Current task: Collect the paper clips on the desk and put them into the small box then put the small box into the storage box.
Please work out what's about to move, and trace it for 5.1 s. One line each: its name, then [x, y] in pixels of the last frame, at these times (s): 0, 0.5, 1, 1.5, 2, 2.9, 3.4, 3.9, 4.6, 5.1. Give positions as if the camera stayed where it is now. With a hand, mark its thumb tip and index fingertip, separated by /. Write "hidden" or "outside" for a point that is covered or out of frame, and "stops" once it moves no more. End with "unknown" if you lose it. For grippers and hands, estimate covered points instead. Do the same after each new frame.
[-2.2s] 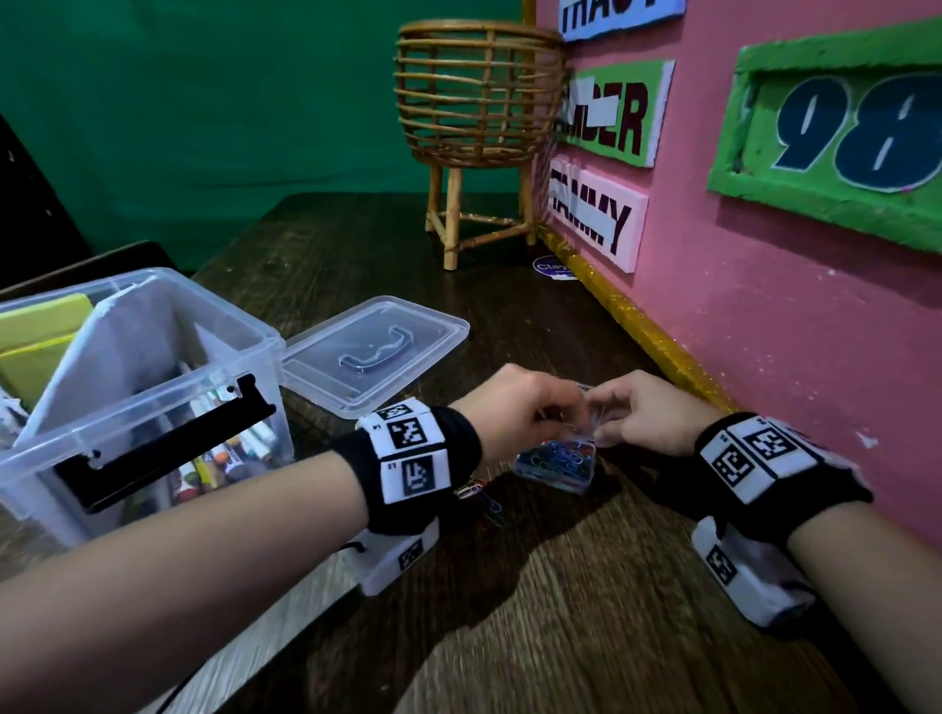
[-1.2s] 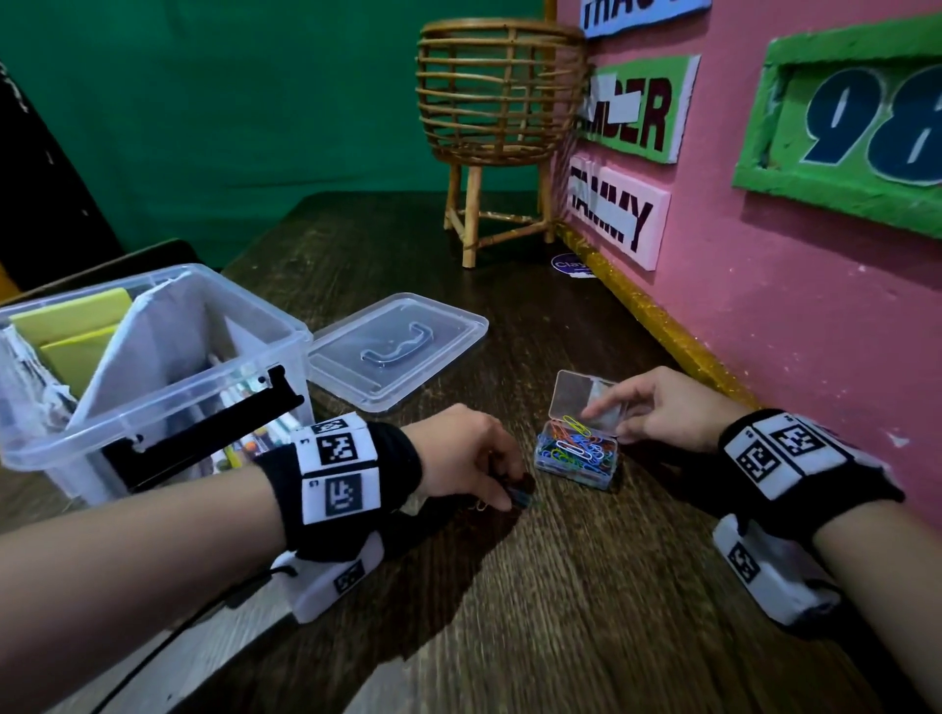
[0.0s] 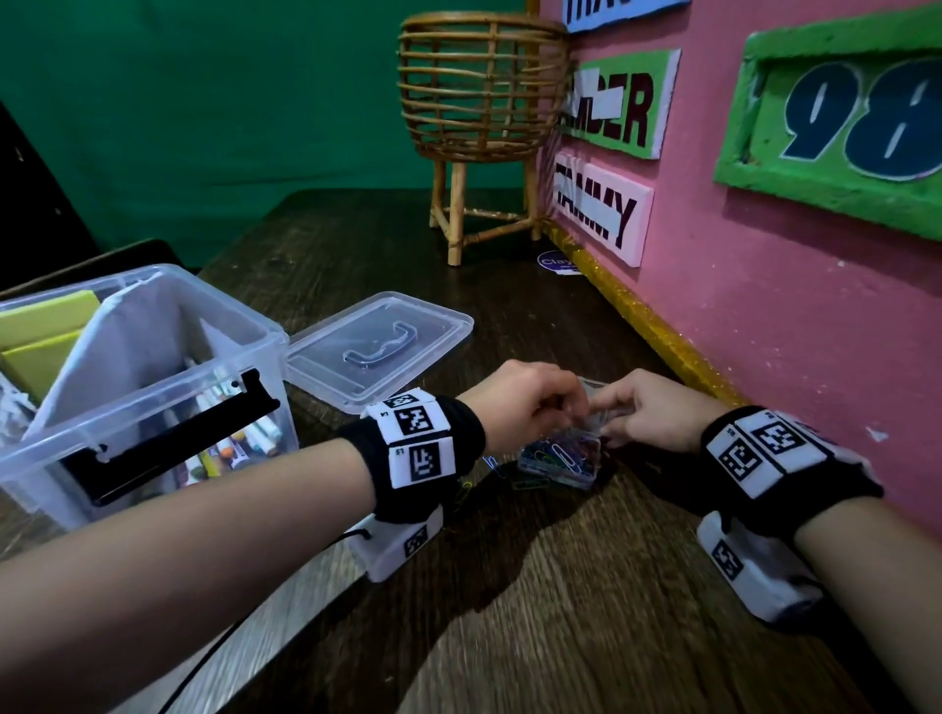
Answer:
bunch of colored paper clips: [564, 420] [570, 443] hidden hidden hidden hidden hidden hidden hidden hidden
small bunch of green and dark paper clips: hidden [448, 488] [452, 473] [447, 494] [468, 463] hidden hidden hidden hidden hidden
bunch of blue paper clips: hidden hidden hidden hidden [421, 511] [427, 509] [450, 494] [474, 509] [480, 508] [557, 446]
left hand: [566, 417]/[580, 411] [524, 435]/[542, 444] [458, 491]/[476, 447] [446, 526]/[476, 485] [475, 477]/[475, 464] [422, 535]/[457, 493] [443, 491]/[445, 487] [479, 540]/[493, 501] [468, 513]/[478, 500] [562, 449]/[568, 429]
right hand: [603, 436]/[558, 427] [593, 436]/[569, 430] [576, 438]/[564, 435] [569, 449]/[555, 425] [565, 436]/[540, 432] [571, 427]/[547, 421] [569, 431]/[547, 422] [568, 432]/[547, 424] [566, 434]/[547, 423] [564, 447]/[567, 443]

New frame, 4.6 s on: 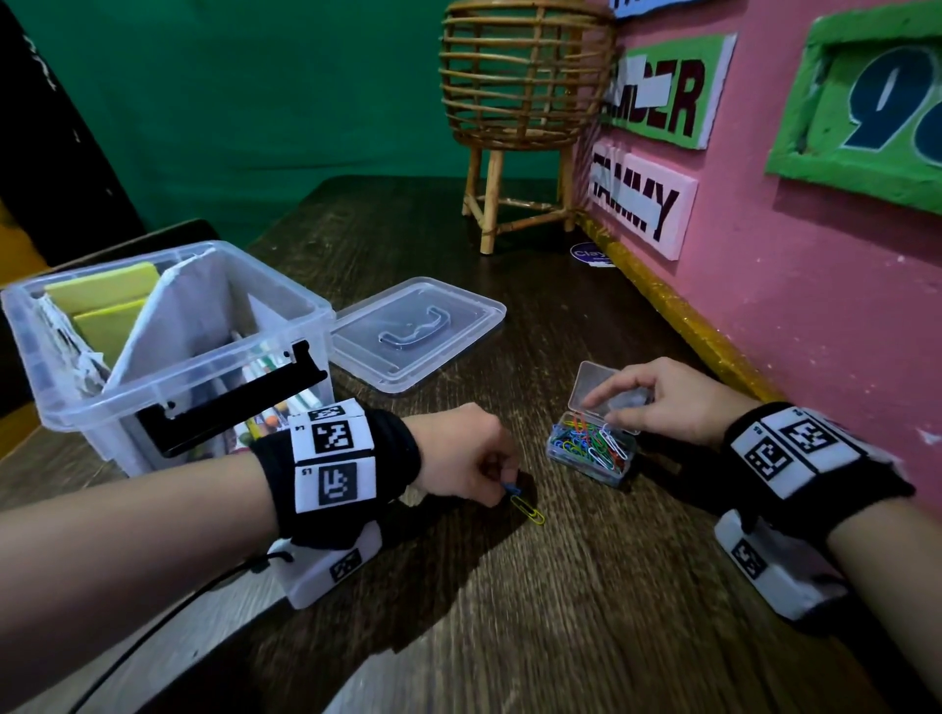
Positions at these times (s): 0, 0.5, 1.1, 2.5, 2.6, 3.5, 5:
bunch of blue paper clips: [511, 489] [591, 433] hidden hidden hidden hidden hidden
left hand: [500, 492]/[509, 481] [597, 435]/[602, 417] [529, 522]/[526, 511] [582, 405]/[544, 408] [577, 416]/[544, 419] [580, 454]/[577, 406] [596, 474]/[581, 435]
right hand: [599, 422]/[580, 410] [596, 434]/[601, 430] [598, 446]/[592, 431] [586, 458]/[577, 421] [593, 474]/[581, 430] [604, 465]/[564, 407] [603, 491]/[558, 435]

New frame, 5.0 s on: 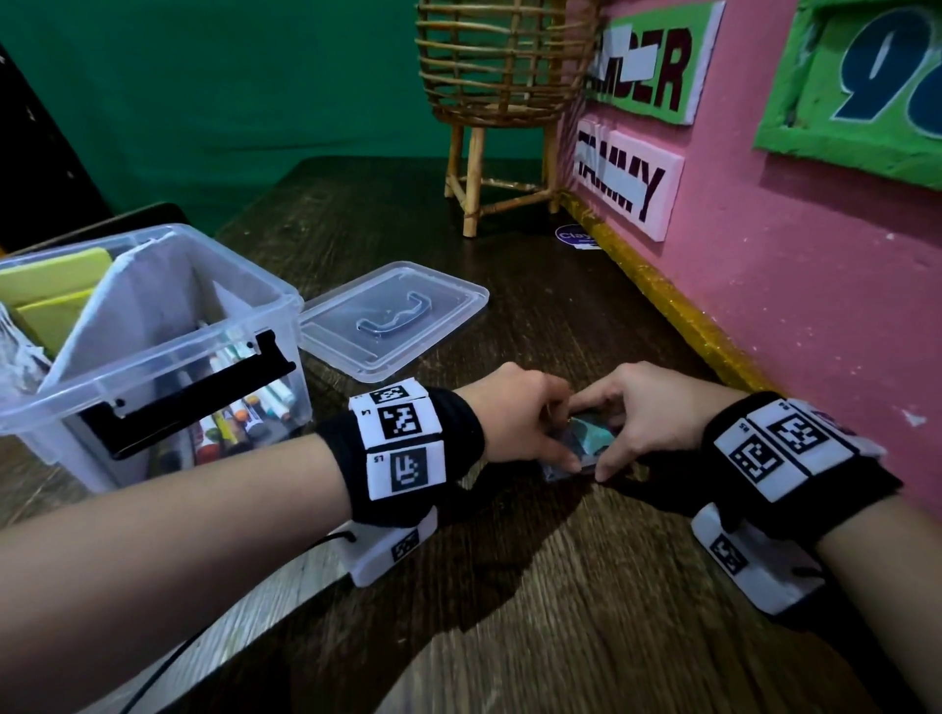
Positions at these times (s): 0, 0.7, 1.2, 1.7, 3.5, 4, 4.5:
small clear paper clip box: [580, 443] [542, 396] [439, 376] hidden [133, 353] hidden hidden
left hand: [580, 463]/[565, 423] [549, 397]/[539, 389] [427, 384]/[456, 313] unknown
right hand: [588, 480]/[542, 423] [545, 439]/[539, 353] [441, 422]/[446, 350] unknown

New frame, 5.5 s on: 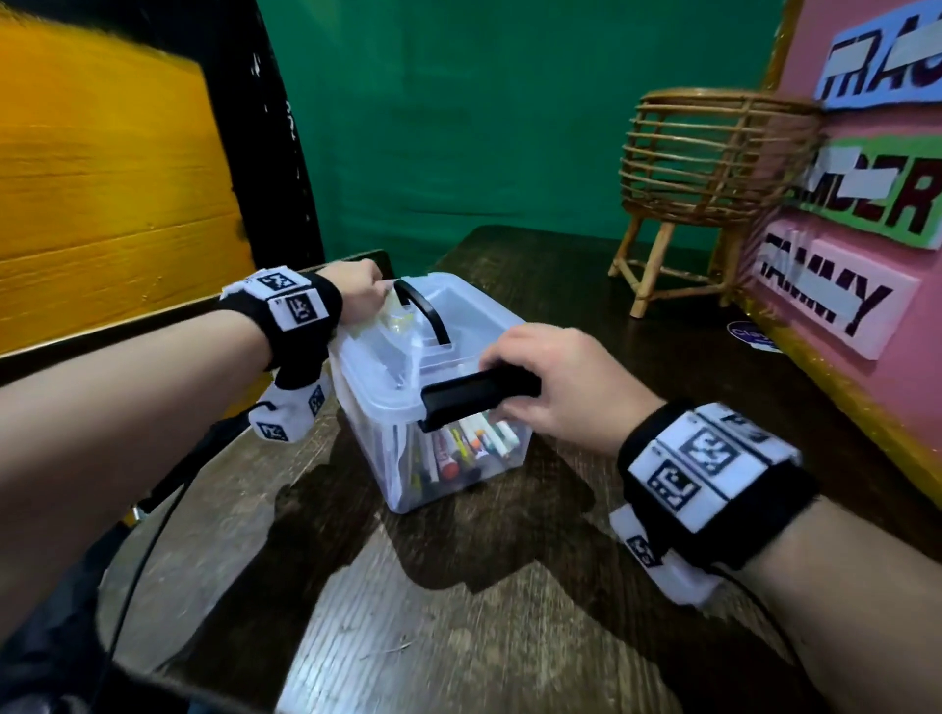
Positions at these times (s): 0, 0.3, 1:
clear storage box lid with black handle: [431, 339] [446, 357] [445, 359]
clear storage box with black latches: [437, 421] [456, 437] [464, 415]
left hand: [389, 277]/[375, 285] [425, 287]/[382, 311] [420, 279]/[416, 279]
right hand: [489, 413]/[480, 376] [486, 444]/[474, 373] [455, 455]/[436, 342]

